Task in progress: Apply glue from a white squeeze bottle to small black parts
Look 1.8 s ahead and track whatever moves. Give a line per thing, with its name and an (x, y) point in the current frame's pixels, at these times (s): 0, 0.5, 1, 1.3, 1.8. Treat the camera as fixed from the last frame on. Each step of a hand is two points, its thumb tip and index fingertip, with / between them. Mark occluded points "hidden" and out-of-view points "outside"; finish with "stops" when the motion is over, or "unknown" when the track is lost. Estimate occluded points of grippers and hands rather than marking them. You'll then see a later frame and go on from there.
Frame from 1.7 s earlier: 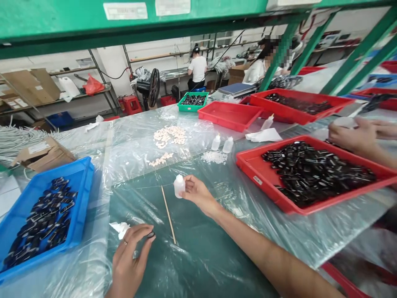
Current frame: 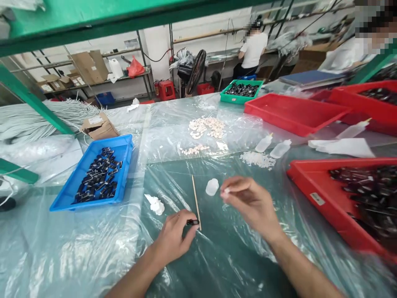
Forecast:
small black plastic part: (193, 222) (191, 224) (190, 226) (189, 230) (187, 225)
tiny pale insert piece: (226, 191) (198, 221) (196, 222) hidden hidden
left hand: (195, 227)/(197, 225) (195, 226)/(196, 224) (195, 228)/(194, 228) (197, 231)/(194, 234) (194, 229)/(193, 230)
right hand: (220, 193)/(226, 192) (204, 224)/(199, 226) (202, 225)/(197, 225) (203, 234)/(195, 232) (245, 180)/(239, 172)

